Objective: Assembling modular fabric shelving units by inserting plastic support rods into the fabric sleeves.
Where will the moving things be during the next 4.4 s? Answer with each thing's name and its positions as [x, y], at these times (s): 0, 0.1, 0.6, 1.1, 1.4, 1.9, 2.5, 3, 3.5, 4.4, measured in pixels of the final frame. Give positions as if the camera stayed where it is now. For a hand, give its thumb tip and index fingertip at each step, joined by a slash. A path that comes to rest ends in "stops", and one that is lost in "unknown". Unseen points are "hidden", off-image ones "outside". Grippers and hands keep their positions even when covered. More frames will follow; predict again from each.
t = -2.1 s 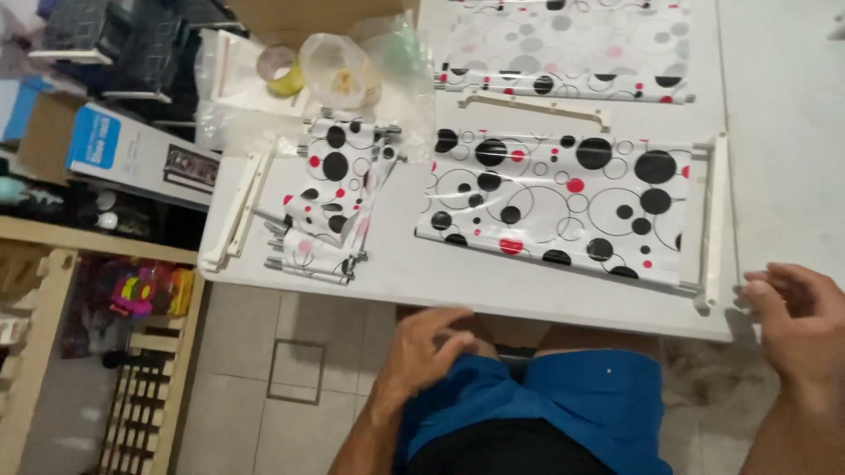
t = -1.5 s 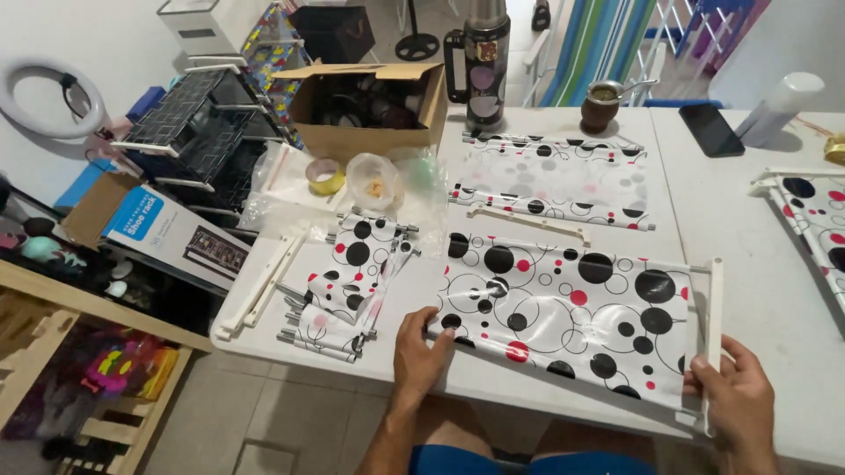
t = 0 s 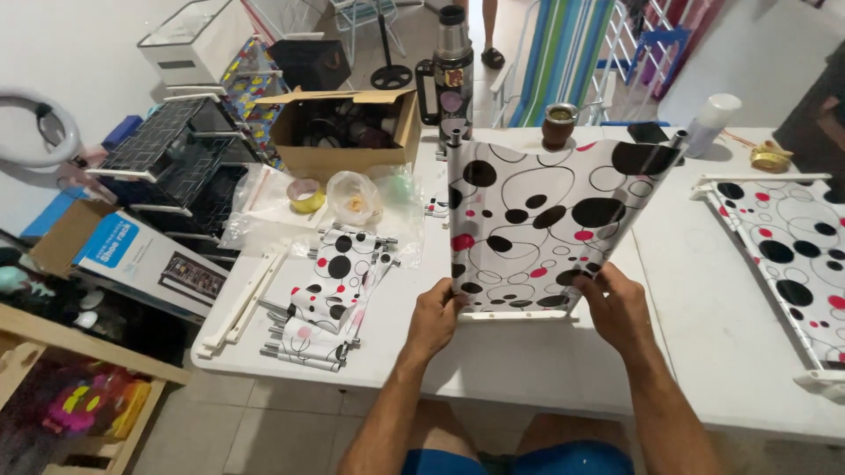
polka-dot fabric shelf panel with rods and end bracket: [539, 227] [535, 224] [538, 309] [531, 315] [531, 315] [531, 315] [531, 315] [531, 317] [521, 319] [527, 321]
white plastic side bracket: [238, 301] [238, 301] [238, 301] [238, 301] [238, 301] [216, 297] [579, 360] [702, 320] [682, 310] [682, 316]
left hand: [468, 293]/[469, 293] [460, 291]/[465, 287] [465, 258]/[471, 255] [356, 307]/[352, 294] [229, 329]/[226, 325] [201, 327]/[205, 323] [498, 416]/[491, 390] [433, 339]/[418, 316] [425, 307]/[410, 296] [441, 312]/[414, 292]
right hand: [572, 277]/[580, 276] [572, 277]/[579, 278] [509, 383]/[498, 382] [561, 450]/[564, 436] [542, 458]/[541, 441] [537, 463]/[536, 446] [552, 381]/[535, 377] [692, 319]/[684, 306] [686, 312]/[678, 300] [682, 317]/[673, 309]

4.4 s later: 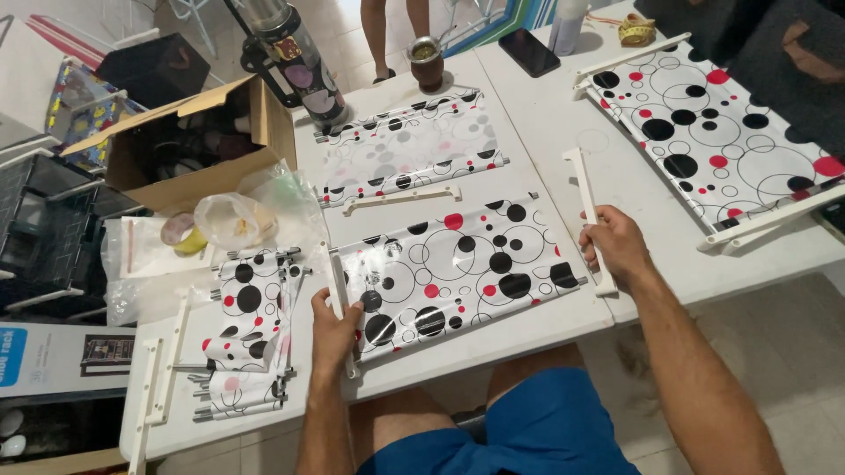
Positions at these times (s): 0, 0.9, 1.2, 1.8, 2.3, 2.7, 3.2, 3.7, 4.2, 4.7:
polka-dot fabric shelf panel with rods and end bracket: [456, 277] [457, 271] [456, 273] [452, 273] [452, 274] [450, 280] [444, 288] [445, 277] [449, 267] [440, 267]
white plastic side bracket: [590, 222] [580, 220] [581, 220] [578, 220] [577, 218] [583, 216] [596, 224] [594, 235] [642, 200] [582, 230]
left hand: [362, 305]/[332, 292] [353, 245]/[357, 250] [352, 247]/[356, 252] [379, 355]/[371, 329] [380, 356]/[376, 338] [386, 324]/[372, 308] [499, 219]/[496, 211] [502, 206]/[496, 202] [508, 192]/[502, 193] [509, 188]/[504, 191]
right hand: [588, 225]/[580, 218] [577, 221]/[577, 217] [577, 220]/[578, 216] [578, 221]/[573, 224] [579, 220]/[573, 221] [585, 208]/[579, 204] [592, 210]/[581, 209] [598, 222]/[581, 211] [630, 215]/[643, 223] [584, 210]/[573, 185]

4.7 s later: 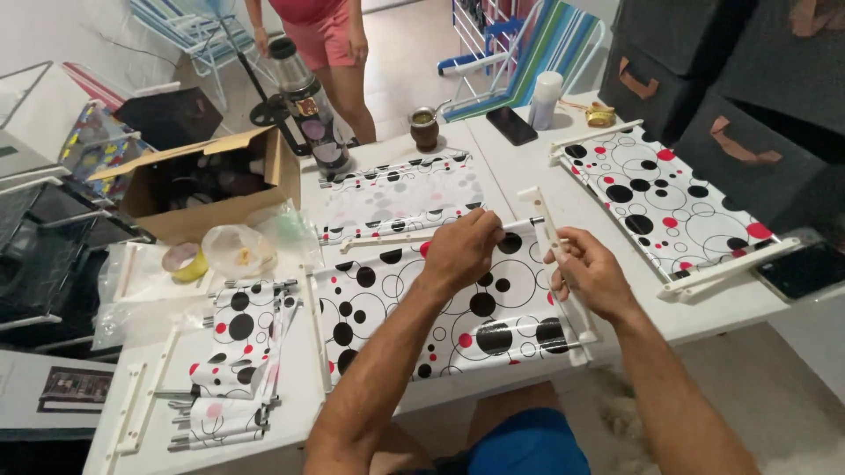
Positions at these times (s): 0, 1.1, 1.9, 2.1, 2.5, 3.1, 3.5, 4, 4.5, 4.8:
polka-dot fabric shelf panel with rods and end bracket: [433, 303] [435, 301] [442, 305] [441, 311] [450, 312] [433, 295] [434, 298] [431, 292] [434, 295] [435, 298]
white plastic side bracket: [561, 267] [567, 278] [572, 285] [571, 286] [577, 292] [539, 275] stops
left hand: [499, 230]/[494, 233] [494, 227]/[497, 237] [495, 228]/[501, 238] [498, 231]/[506, 239] [504, 237]/[511, 242] [488, 242]/[496, 225] [540, 322]/[538, 307] [546, 325]/[543, 309] [543, 329]/[543, 323] [550, 328]/[547, 324]
right hand: [563, 252]/[553, 231] [557, 259]/[557, 224] [559, 264]/[558, 224] [559, 263]/[559, 221] [563, 243]/[561, 206] [542, 306]/[550, 273] [545, 295]/[550, 279] [550, 343]/[552, 293] [556, 336]/[556, 297] [557, 333]/[556, 297]

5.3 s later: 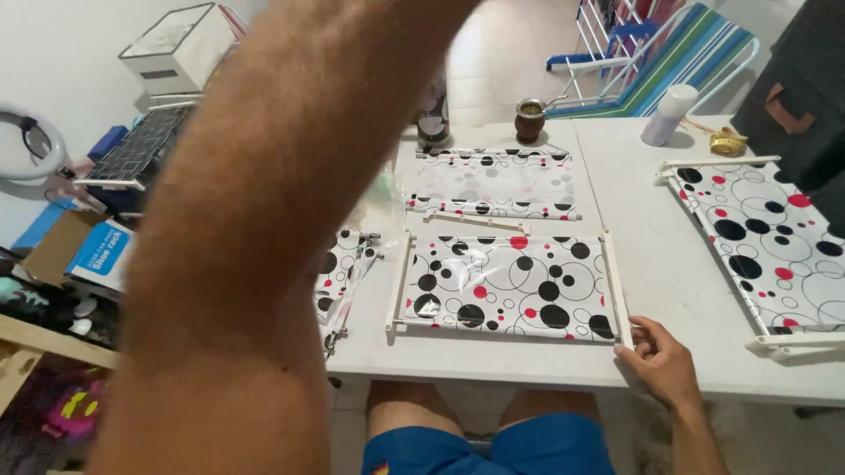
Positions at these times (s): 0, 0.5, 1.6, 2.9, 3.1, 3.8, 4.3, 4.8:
left hand: [614, 219]/[626, 171] [577, 213]/[587, 172] [619, 350]/[617, 341] [421, 334]/[414, 310] [415, 329]/[413, 310] [414, 323]/[407, 308] [403, 317]/[401, 301] [603, 359]/[606, 340]
right hand: [619, 351]/[631, 322] [619, 350]/[631, 322] [629, 362]/[645, 329] [639, 359]/[652, 338] [638, 358]/[652, 339] [634, 358]/[646, 339] [626, 364]/[638, 334] [623, 366]/[636, 333]

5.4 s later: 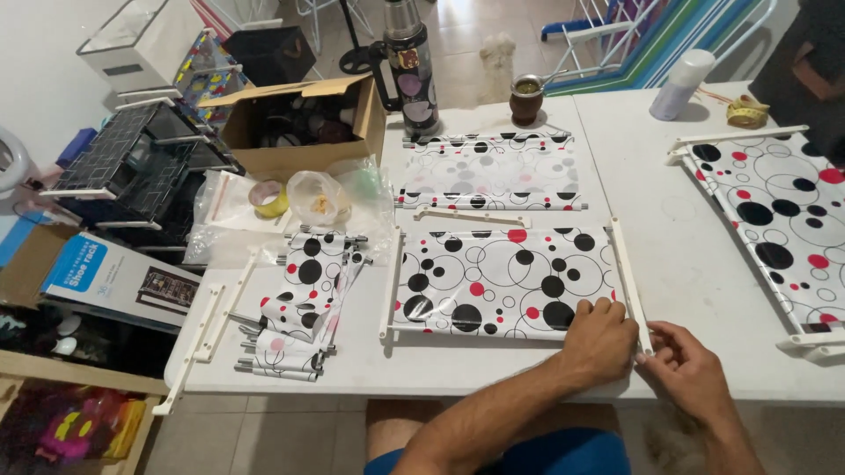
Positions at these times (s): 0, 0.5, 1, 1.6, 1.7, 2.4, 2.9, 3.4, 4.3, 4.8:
white plastic side bracket: [631, 288] [632, 283] [633, 281] [636, 272] [635, 271] [635, 273] [634, 277] [636, 274] [640, 277] [644, 279]
left hand: [638, 352]/[626, 334] [644, 345]/[633, 331] [645, 346]/[637, 334] [632, 337]/[634, 329] [636, 331]/[634, 326] [639, 331]/[634, 336] [642, 342]/[632, 334] [641, 339]/[633, 327] [649, 351]/[638, 341] [450, 308]/[440, 283]
right hand: [641, 359]/[649, 325] [647, 354]/[653, 322] [648, 357]/[652, 322] [651, 352]/[658, 317] [650, 348]/[660, 316] [649, 349]/[658, 324] [649, 352]/[653, 328] [652, 349]/[654, 324] [653, 352]/[658, 330] [657, 341]/[662, 325]

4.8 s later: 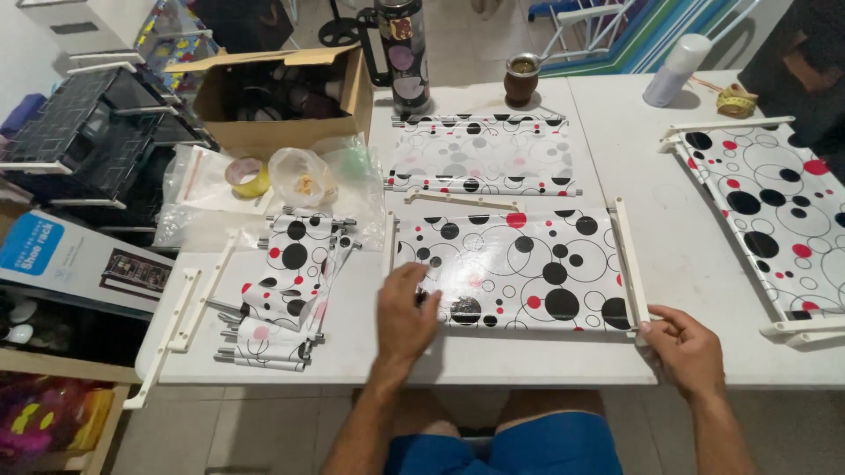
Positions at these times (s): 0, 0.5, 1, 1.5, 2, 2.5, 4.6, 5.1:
polka-dot fabric shelf panel with rods and end bracket: [510, 270] [509, 266] [518, 286] [521, 274] [511, 284] [517, 294] [489, 258] [484, 255]
white plastic side bracket: [632, 265] [628, 266] [670, 287] [675, 272] [660, 279] [652, 293] [601, 261] hidden
left hand: [441, 294]/[432, 268] [394, 291]/[378, 267] [353, 278]/[351, 240] [351, 276]/[343, 228] [283, 226]/[351, 197] [341, 238]/[378, 251] [396, 297]/[376, 267] [397, 293]/[381, 266]
right hand: [643, 327]/[647, 310] [630, 277]/[633, 262] [680, 272]/[660, 254] [674, 272]/[666, 259] [720, 215]/[678, 188] [684, 242]/[634, 231] unknown

